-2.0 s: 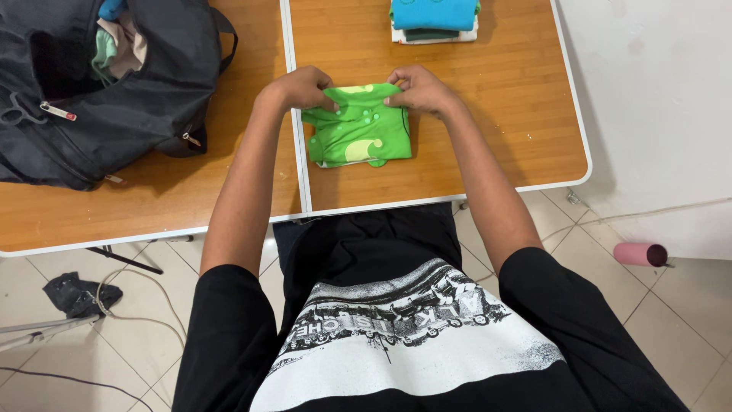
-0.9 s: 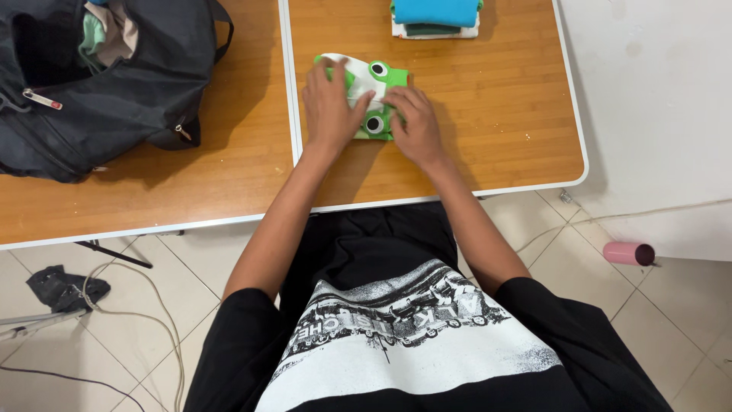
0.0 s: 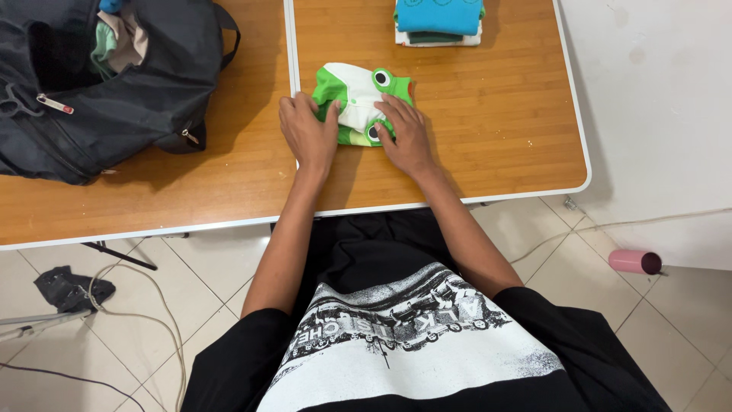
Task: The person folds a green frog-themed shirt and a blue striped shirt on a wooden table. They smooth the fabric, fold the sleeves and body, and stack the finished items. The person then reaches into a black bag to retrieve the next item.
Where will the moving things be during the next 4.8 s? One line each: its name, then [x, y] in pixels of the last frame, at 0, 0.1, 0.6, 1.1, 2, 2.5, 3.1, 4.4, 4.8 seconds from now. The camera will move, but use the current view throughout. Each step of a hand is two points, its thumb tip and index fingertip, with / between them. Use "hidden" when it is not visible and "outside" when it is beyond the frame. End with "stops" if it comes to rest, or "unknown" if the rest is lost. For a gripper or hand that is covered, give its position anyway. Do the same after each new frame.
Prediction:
green frog shirt: [361, 105] [359, 107] [361, 108] [354, 109] [359, 113] [361, 111] [366, 120] stops
left hand: [338, 108]/[314, 107] [336, 110]/[319, 110] [344, 103]/[328, 113] [381, 96]/[365, 70] [384, 112]/[386, 102] [323, 109]/[316, 91] [353, 110]/[331, 84] [353, 113]/[334, 93] [351, 111]/[337, 94]
right hand: [378, 126]/[377, 105] [377, 126]/[376, 104] [375, 126]/[373, 106] [376, 130]/[376, 104] [378, 142]/[383, 119] [376, 136]/[383, 117] [367, 148]/[369, 142] [342, 94]/[333, 76] [373, 68]/[373, 55]

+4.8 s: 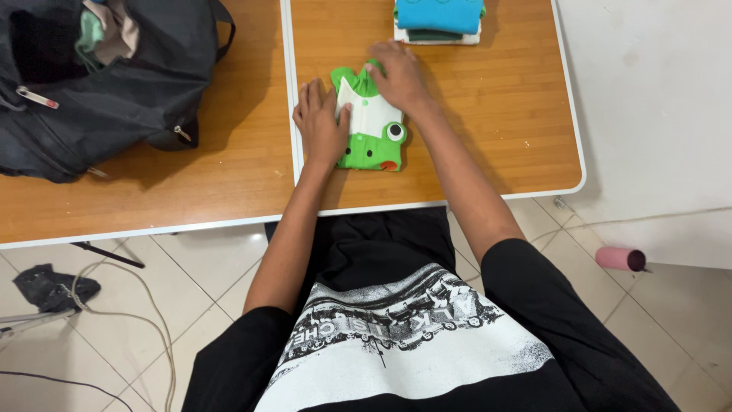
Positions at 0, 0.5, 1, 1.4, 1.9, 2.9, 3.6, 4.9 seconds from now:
green frog shirt: [368, 119] [372, 124] [378, 115] [385, 97] [435, 18] outside outside outside
left hand: [348, 108]/[334, 90] [347, 106]/[343, 98] [362, 97]/[342, 81] [368, 83]/[354, 63] [410, 11]/outside outside outside [286, 41]/[283, 27]
right hand: [371, 65]/[372, 52] [389, 107]/[404, 103] [395, 100]/[404, 77] [403, 86]/[408, 68] [456, 20]/outside outside outside [315, 35]/[309, 22]

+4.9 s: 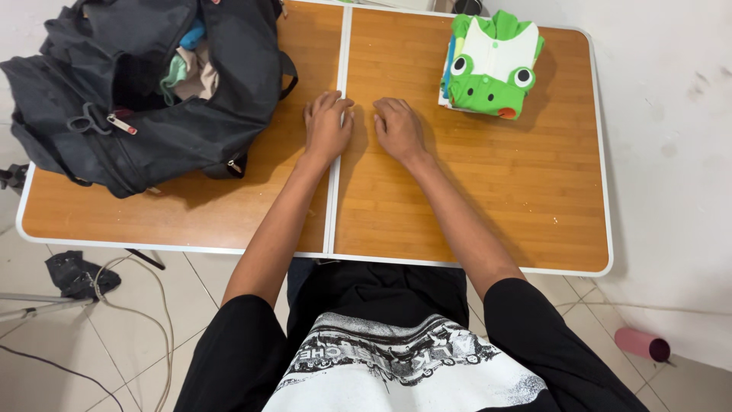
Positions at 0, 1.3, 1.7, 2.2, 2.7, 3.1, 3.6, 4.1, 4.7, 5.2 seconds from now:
blue and white striped shirt: hidden hidden hidden hidden hidden [202, 42] [220, 50] [223, 45] [180, 53] [204, 54]
left hand: [350, 116]/[351, 103] [181, 51]/[175, 43] [188, 60]/[169, 30] [192, 25]/outside [190, 21]/[182, 17] [211, 59]/[204, 52] [194, 52]/[190, 36] [205, 70]/[173, 35] [183, 54]/[182, 33] [178, 47]/[195, 46]
right hand: [379, 116]/[376, 104] [212, 54]/[198, 42] [223, 58]/[215, 48] [215, 57]/[207, 28] [219, 65]/[214, 45] [209, 24]/[222, 26] [234, 38]/[235, 30] [244, 21]/[245, 16] [215, 44]/[206, 33] [249, 52]/[236, 34]

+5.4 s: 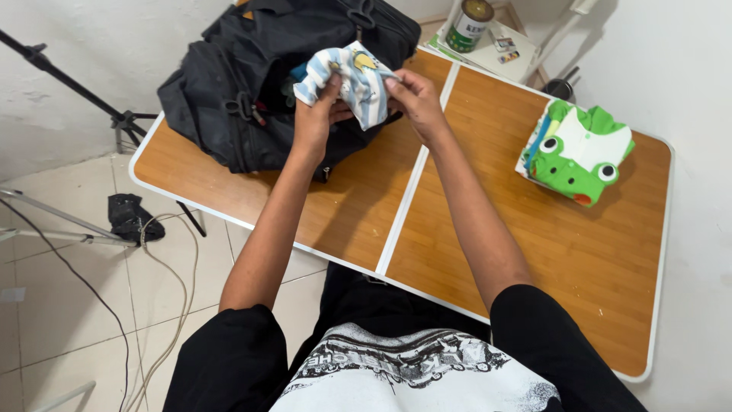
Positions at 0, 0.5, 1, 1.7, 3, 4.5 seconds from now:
blue and white striped shirt: [348, 82] [414, 152] [442, 185] [448, 212] [467, 219] [467, 219]
left hand: [335, 78]/[341, 74] [386, 137]/[378, 113] [407, 181]/[374, 146] [403, 202]/[405, 190] [454, 243]/[447, 198] [468, 186]/[461, 151]
right hand: [390, 81]/[384, 84] [477, 142]/[476, 135] [505, 222]/[501, 212] [512, 229]/[501, 240] [504, 228]/[516, 212] [486, 212]/[501, 191]

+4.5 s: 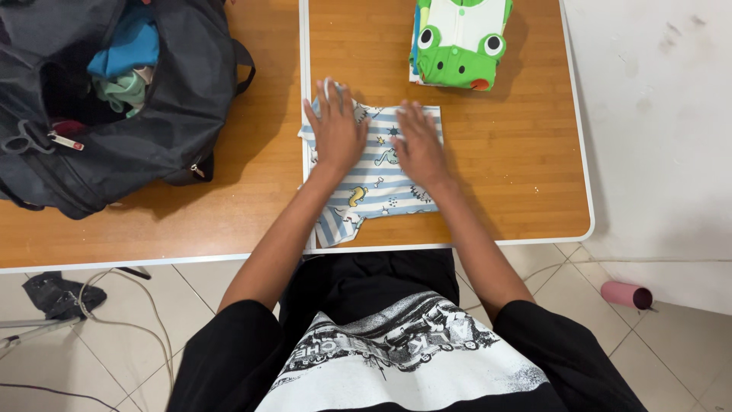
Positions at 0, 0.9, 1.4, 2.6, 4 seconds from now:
left hand: [367, 119]/[343, 86] [376, 145]/[351, 113] unknown
right hand: [394, 140]/[400, 111] [389, 135]/[398, 110] [390, 152]/[394, 125] [432, 218]/[433, 215] [408, 141]/[412, 121]

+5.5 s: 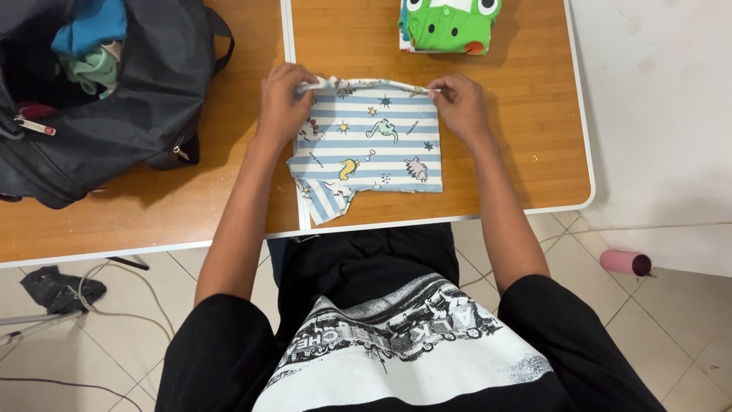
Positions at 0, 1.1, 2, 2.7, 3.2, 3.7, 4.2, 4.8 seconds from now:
blue and white striped shirt: [366, 140] [353, 148] stops
left hand: [310, 91]/[314, 84] [342, 111]/[334, 83] [340, 116]/[326, 87] [392, 140]/[388, 111] [314, 121]/[297, 93] [322, 143]/[305, 108] [320, 152]/[318, 139] [309, 145]/[307, 140]
right hand: [431, 94]/[432, 88] [353, 131]/[356, 104] [363, 130]/[370, 104] [402, 126]/[407, 103] stops

